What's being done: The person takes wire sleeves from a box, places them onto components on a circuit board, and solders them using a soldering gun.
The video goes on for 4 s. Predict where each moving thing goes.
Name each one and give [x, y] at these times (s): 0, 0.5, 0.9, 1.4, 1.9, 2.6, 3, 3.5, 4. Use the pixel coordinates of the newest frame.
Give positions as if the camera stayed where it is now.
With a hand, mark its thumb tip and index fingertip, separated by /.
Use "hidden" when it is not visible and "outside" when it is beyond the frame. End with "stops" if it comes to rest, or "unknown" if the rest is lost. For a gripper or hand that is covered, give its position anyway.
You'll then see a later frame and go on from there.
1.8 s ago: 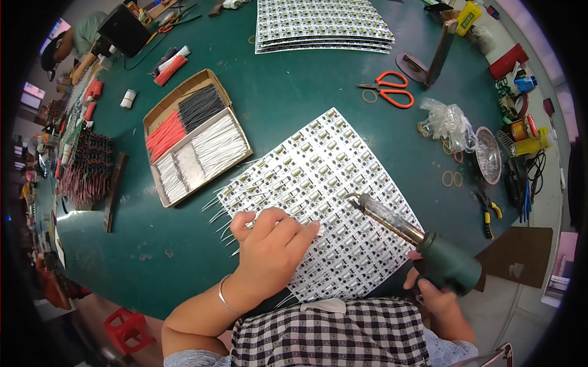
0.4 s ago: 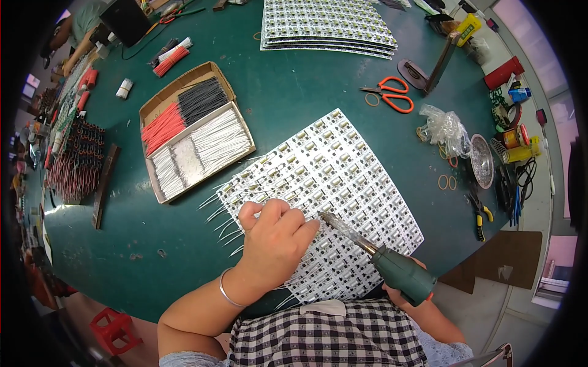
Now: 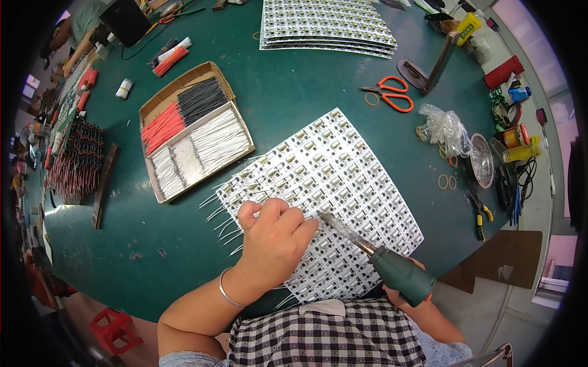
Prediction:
green soldering gun: [384, 260] [423, 258] [399, 268] [389, 267] [404, 262] [389, 272] [383, 273] [407, 267] [408, 272]
bunch of short white wires: [283, 217] [282, 222] [289, 226] [290, 224] [287, 223] [292, 230] [291, 229] [290, 232] [292, 240]
left hand: [305, 230]/[311, 226] [304, 235]/[313, 228] [309, 239]/[318, 233] [308, 237]/[318, 232] [306, 236]/[316, 231] [308, 241]/[320, 237] [308, 241]/[319, 235] [306, 241]/[315, 237] [311, 248]/[322, 243]
right hand: [383, 281]/[383, 264] [413, 291]/[411, 260] [391, 297]/[392, 278] [385, 295]/[395, 266] [395, 290]/[395, 273] [382, 298]/[391, 270] [384, 288]/[385, 272] [397, 292]/[398, 275] [398, 295]/[399, 281]

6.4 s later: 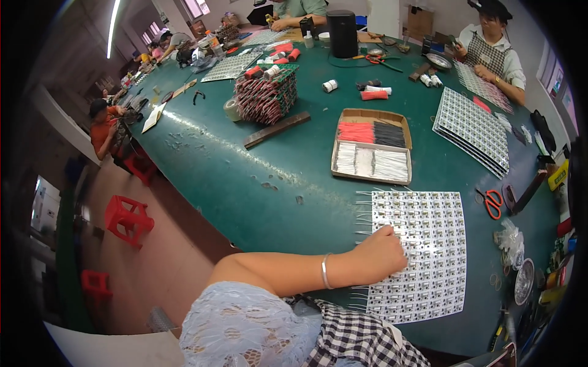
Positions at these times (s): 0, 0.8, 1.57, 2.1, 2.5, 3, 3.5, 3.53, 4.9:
green soldering gun: hidden [489, 297] [477, 292] [484, 303] [449, 338] [429, 339] [428, 332] [428, 333] [439, 335]
bunch of short white wires: hidden hidden hidden hidden [400, 279] [399, 258] stops
left hand: [394, 263]/[392, 267] [441, 305]/[438, 311] [440, 307]/[431, 312] [432, 309]/[428, 312] [398, 281]/[409, 280] [404, 271]/[412, 271] stops
right hand: outside/[494, 363] [468, 325]/[467, 302] [459, 321]/[459, 297] [465, 326]/[466, 307] [441, 356]/[445, 336] [414, 354]/[422, 342] [412, 349]/[426, 333] [412, 349]/[426, 333] [420, 352]/[434, 336]

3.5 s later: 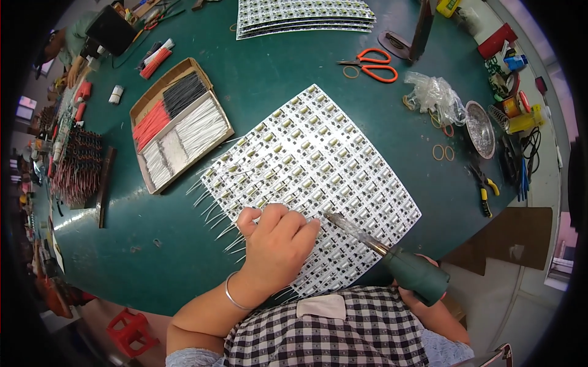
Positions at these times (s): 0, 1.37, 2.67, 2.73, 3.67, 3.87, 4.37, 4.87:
green soldering gun: [399, 261] [415, 256] [391, 270] [390, 271] [393, 268] [391, 268] [501, 223] [490, 231]
right hand: [394, 289]/[398, 262] [405, 288]/[409, 259] [393, 294]/[400, 266] [393, 292]/[398, 268] [391, 295]/[401, 265] [390, 295]/[399, 267] [492, 254]/[493, 223] [470, 260]/[475, 235]

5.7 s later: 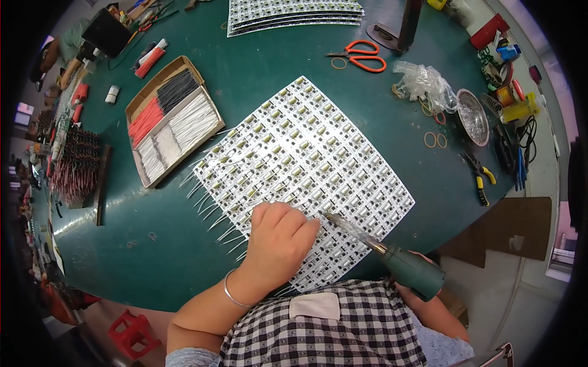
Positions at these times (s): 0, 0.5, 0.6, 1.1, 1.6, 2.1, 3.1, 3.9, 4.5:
green soldering gun: [395, 259] [387, 260] [402, 260] [414, 259] [394, 256] [388, 255] [416, 247] [398, 261] [397, 262]
left hand: [306, 232]/[315, 227] [309, 232]/[315, 226] [309, 232]/[314, 227] [297, 236]/[304, 225] [307, 231]/[314, 226] [307, 233]/[313, 226] [273, 236]/[279, 230] [314, 236]/[319, 233] [314, 236]/[319, 233]
right hand: [393, 281]/[392, 263] [388, 281]/[393, 258] [389, 283]/[398, 255] [400, 285]/[404, 263] [392, 281]/[392, 263] [389, 280]/[393, 257] [407, 275]/[407, 255] [397, 288]/[403, 262] [395, 292]/[404, 260]

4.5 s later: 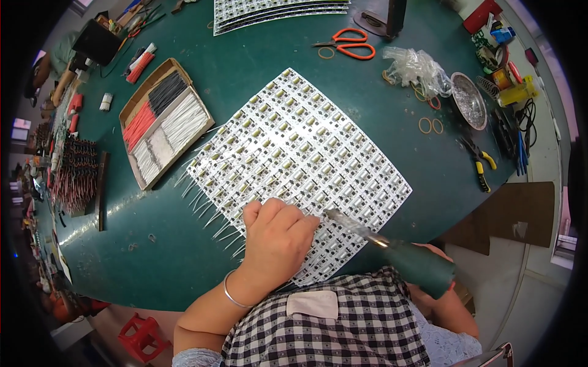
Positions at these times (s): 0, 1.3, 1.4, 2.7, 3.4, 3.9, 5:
green soldering gun: [397, 251] [394, 259] [392, 258] [412, 264] [399, 261] stops
left hand: [309, 227]/[314, 224] [312, 234]/[320, 229] [312, 234]/[319, 229] [317, 238]/[325, 235] stops
right hand: [396, 283]/[403, 249] [389, 276]/[388, 259] [383, 277]/[388, 257] [403, 288]/[401, 274] [400, 286]/[405, 268] [401, 286]/[399, 271] [398, 284]/[396, 270]

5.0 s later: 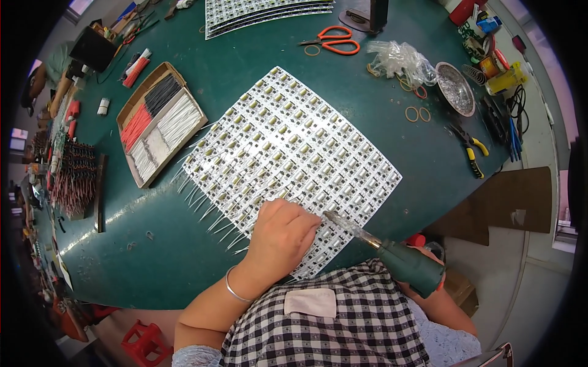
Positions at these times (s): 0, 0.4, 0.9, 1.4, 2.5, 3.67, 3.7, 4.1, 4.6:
green soldering gun: [390, 251] [405, 252] [398, 258] [391, 256] [416, 241] [398, 250] [398, 250] [421, 240] [416, 221]
left hand: [312, 226]/[315, 224] [311, 226]/[315, 224] [313, 232]/[321, 229] [313, 231]/[319, 228] [313, 231]/[317, 229] [320, 233]/[322, 231] [320, 233]/[322, 231] [322, 234]/[322, 233] [311, 240]/[314, 236]
right hand: [395, 272]/[391, 259] [396, 274]/[392, 261] [394, 277]/[395, 259] [387, 275]/[386, 260] [419, 274]/[417, 243] [404, 280]/[408, 255] [403, 281]/[407, 256] [415, 274]/[419, 247] [417, 254]/[416, 226]

